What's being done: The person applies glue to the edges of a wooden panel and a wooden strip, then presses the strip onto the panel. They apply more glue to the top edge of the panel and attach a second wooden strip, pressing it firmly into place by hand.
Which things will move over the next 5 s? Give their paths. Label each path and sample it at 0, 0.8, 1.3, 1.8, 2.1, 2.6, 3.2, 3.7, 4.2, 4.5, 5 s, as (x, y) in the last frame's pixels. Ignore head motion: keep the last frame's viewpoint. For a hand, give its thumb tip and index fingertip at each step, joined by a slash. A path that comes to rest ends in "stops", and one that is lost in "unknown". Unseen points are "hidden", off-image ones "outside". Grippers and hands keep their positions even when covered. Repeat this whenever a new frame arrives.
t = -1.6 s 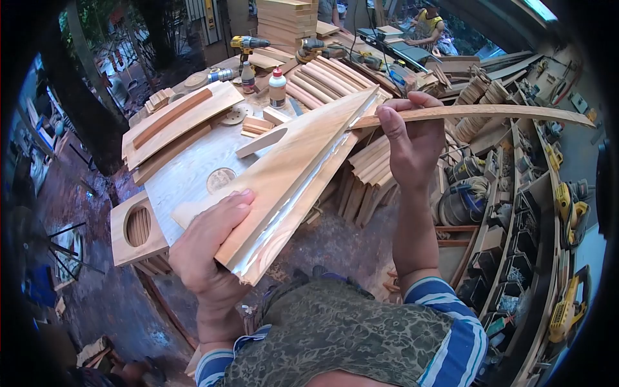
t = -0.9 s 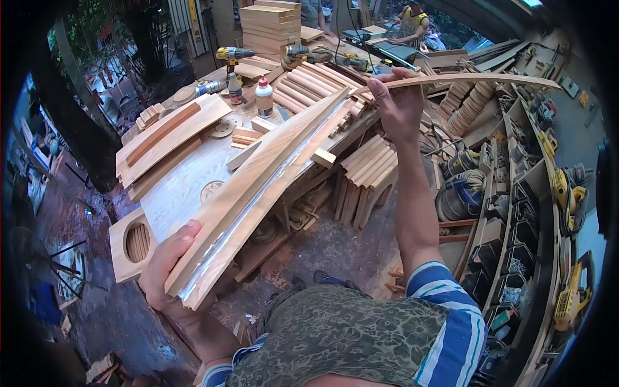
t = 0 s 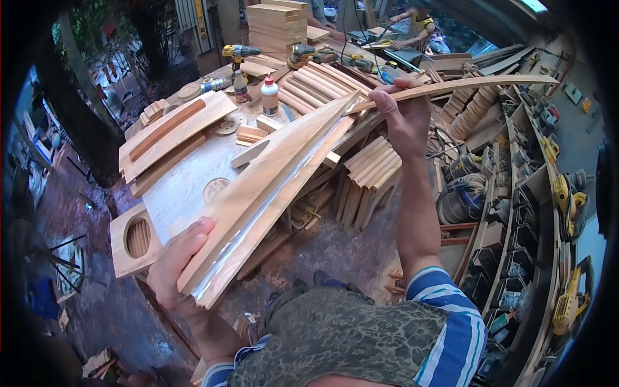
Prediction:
arched wooden panel with two legs: (261, 184) (297, 174) (283, 183) (300, 179) (298, 177) (279, 172) (268, 167) (269, 166) (259, 183) (197, 154) (174, 143)
long thin wooden glue-spreading stick: (459, 83) (479, 236) (474, 155) (466, 243) (474, 194) (462, 81) (462, 63) (459, 60) (470, 125) (395, 116) (316, 108)
left hand: (238, 260)/(196, 230) (305, 226)/(276, 198) (291, 224)/(265, 198) (317, 223)/(290, 189) (311, 223)/(287, 195) (261, 242)/(221, 216) (236, 246)/(190, 216) (227, 249)/(187, 226) (212, 264)/(196, 241) (136, 229)/(112, 216) (75, 249)/(72, 233)
right hand: (376, 95)/(393, 81) (329, 277)/(403, 189) (381, 160)/(415, 130) (368, 292)/(430, 183) (358, 209)/(409, 161) (381, 92)/(399, 81) (379, 76)/(396, 66) (370, 88)/(388, 75) (408, 134)/(427, 108) (373, 139)/(386, 127) (344, 144)/(346, 139)

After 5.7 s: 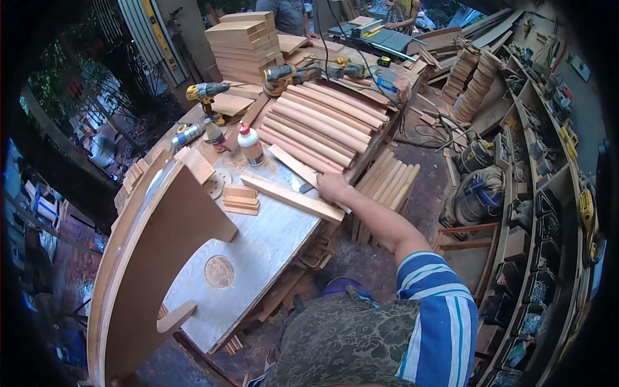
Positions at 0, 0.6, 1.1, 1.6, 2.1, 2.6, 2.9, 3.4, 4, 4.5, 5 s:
arched wooden panel with two legs: (155, 247) (148, 234) (145, 237) (144, 234) (142, 221) (141, 222) (140, 220) (139, 224) (136, 221) (125, 240) (93, 296)
short wooden strip: hidden hidden (238, 195) (265, 190) (294, 221) (291, 225) (290, 225) (290, 225) (290, 225) (315, 206) hidden
left hand: (109, 375)/(94, 364) (103, 352)/(94, 354) (101, 353)/(92, 351) (92, 354)/(85, 339) (85, 340)/(80, 328) (82, 339)/(77, 324) (81, 337)/(76, 323) (81, 338)/(77, 323) (80, 337)/(77, 322) (89, 342)/(81, 326) unknown
right hand: (323, 191)/(323, 184) (251, 205)/(250, 200) (256, 215)/(260, 212) (276, 202)/(269, 198) (299, 239)/(295, 228) (297, 233)/(299, 229) (297, 233)/(299, 230) (297, 233)/(299, 231) (297, 233)/(299, 231) (312, 223)/(315, 212) unknown

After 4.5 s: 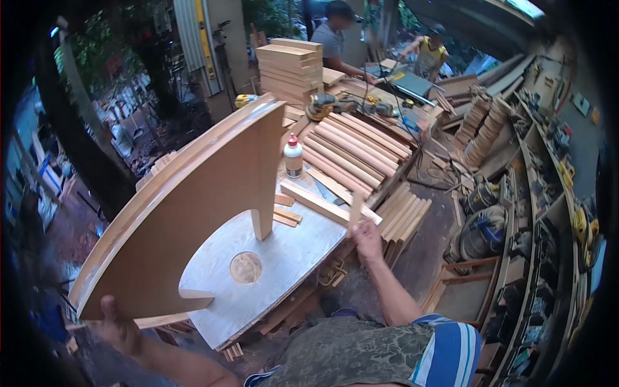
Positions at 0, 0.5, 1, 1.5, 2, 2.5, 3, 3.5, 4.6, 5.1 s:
arched wooden panel with two legs: (189, 198) (148, 233) (141, 222) (115, 249) (142, 218) (117, 246) (110, 246) (120, 231) (173, 170) (174, 174)
short wooden strip: (355, 211) (72, 201) (71, 217) (64, 212) (66, 226) (68, 227) (69, 224) hidden (81, 187) (80, 193)
left hand: (102, 295)/(92, 277) (88, 265)/(52, 252) (82, 239)/(35, 234) (81, 245)/(45, 230) (80, 239)/(44, 228) (85, 240)/(51, 235) (85, 233)/(57, 228) (88, 230)/(59, 228) (111, 211)/(77, 182) (123, 222)/(77, 188)
right hand: (351, 225)/(354, 216) (109, 162)/(78, 155) (82, 190)/(70, 190) (79, 190)/(63, 188) (76, 203)/(63, 203) (81, 207)/(67, 208) (82, 204)/(71, 208) (24, 217)/(36, 198) (324, 199)/(323, 195) (296, 215)/(297, 212)

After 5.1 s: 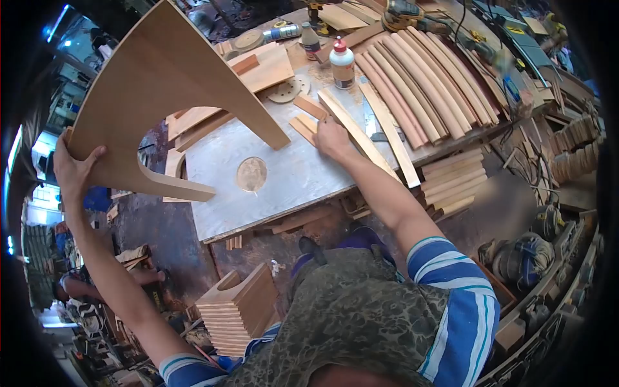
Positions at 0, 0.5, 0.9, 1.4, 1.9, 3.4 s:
arched wooden panel with two legs: (160, 87) (127, 110) (97, 142) (106, 123) (125, 105) (94, 135)
short wooden strip: (68, 135) (66, 144) (68, 144) (70, 134) (72, 124) (56, 172)
short wooden strip: (309, 124) (237, 7) (79, 102) (87, 96) (90, 92) (85, 106)
left hand: (100, 147)/(69, 129) (98, 158)/(60, 137) (89, 159)/(62, 136) (90, 152)/(64, 114) (94, 147)/(66, 110) (91, 150)/(70, 119)
right hand: (318, 135)/(324, 131) (267, 21)/(254, 15) (73, 85)/(72, 84) (91, 77)/(88, 79) (96, 75)/(89, 84) (97, 101)/(85, 89)

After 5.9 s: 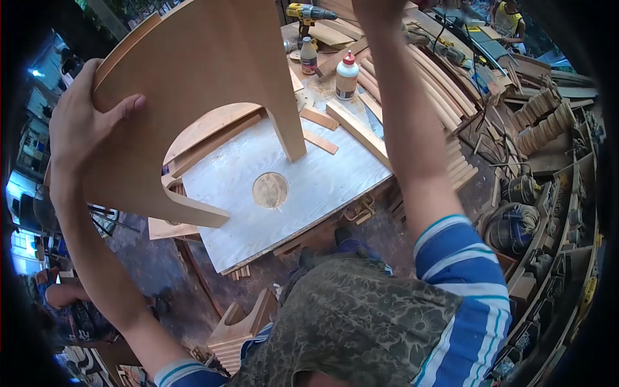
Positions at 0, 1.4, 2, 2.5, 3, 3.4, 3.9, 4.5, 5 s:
arched wooden panel with two legs: (193, 73) (160, 90) (184, 69) (187, 71) (183, 71) (158, 93) (194, 69) (198, 71) (190, 75)
short wooden strip: hidden (53, 155) (55, 143) (54, 145) (59, 130) (46, 179) hidden hidden hidden
short wooden strip: (126, 46) (140, 30) (138, 31) (132, 36) (118, 54) (109, 69) (135, 44) (122, 52) (114, 61)
short wooden strip: (320, 142) outside outside outside outside (171, 5) outside outside outside
left hand: (137, 102)/(106, 68) (153, 64)/outside (154, 59)/(155, 8) (158, 59)/(156, 7) (170, 67)/(153, 5) (123, 109)/(90, 71) (123, 111)/(96, 80) (128, 104)/(95, 92) (130, 103)/(97, 85)
right hand: outside outside outside outside outside/(183, 12) (128, 8)/(170, 15) unknown

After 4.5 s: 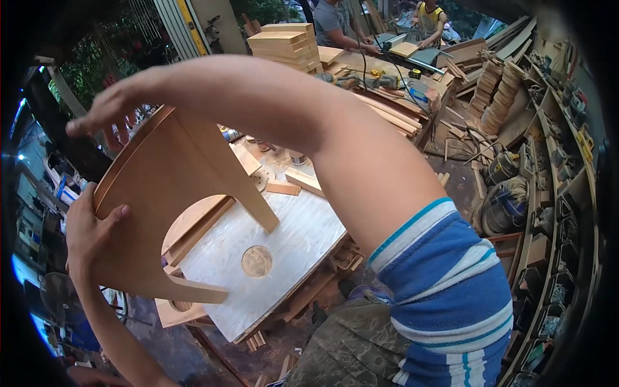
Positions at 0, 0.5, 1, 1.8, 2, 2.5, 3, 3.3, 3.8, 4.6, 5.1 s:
arched wooden panel with two legs: (169, 179) (164, 183) (161, 180) (162, 182) (163, 182) (157, 194) (153, 197) (157, 196) (154, 192) (159, 187) (162, 197)
short wooden strip: hidden hidden hidden hidden hidden hidden (82, 247) (81, 240) (84, 216) (81, 227) (76, 249)
short wooden strip: (114, 169) (110, 177) (110, 172) (110, 176) (110, 176) (105, 186) (113, 183) (118, 172) (115, 160) (114, 168) (111, 175)
short wooden strip: (155, 121) (149, 126) (144, 131) (147, 128) (148, 128) (156, 123) (163, 119) (172, 108) (172, 95) (181, 93) (180, 94)
left hand: (127, 208)/(99, 198) (130, 207)/(100, 193) (128, 203)/(98, 195) (129, 207)/(101, 200) (129, 207)/(100, 196) (116, 214)/(90, 192) (93, 271)/(68, 256) (92, 263)/(65, 256) (100, 237)/(69, 221) (128, 197)/(90, 189) (122, 197)/(90, 190)
right hand: (72, 133)/(102, 135) (83, 170)/(114, 168) (88, 151)/(118, 145) (89, 153)/(114, 142) (80, 146)/(105, 137) (85, 153)/(110, 138) (317, 98)/(307, 88) (301, 119)/(303, 97) (126, 167)/(133, 129) (115, 168)/(141, 138) (118, 157)/(136, 140)

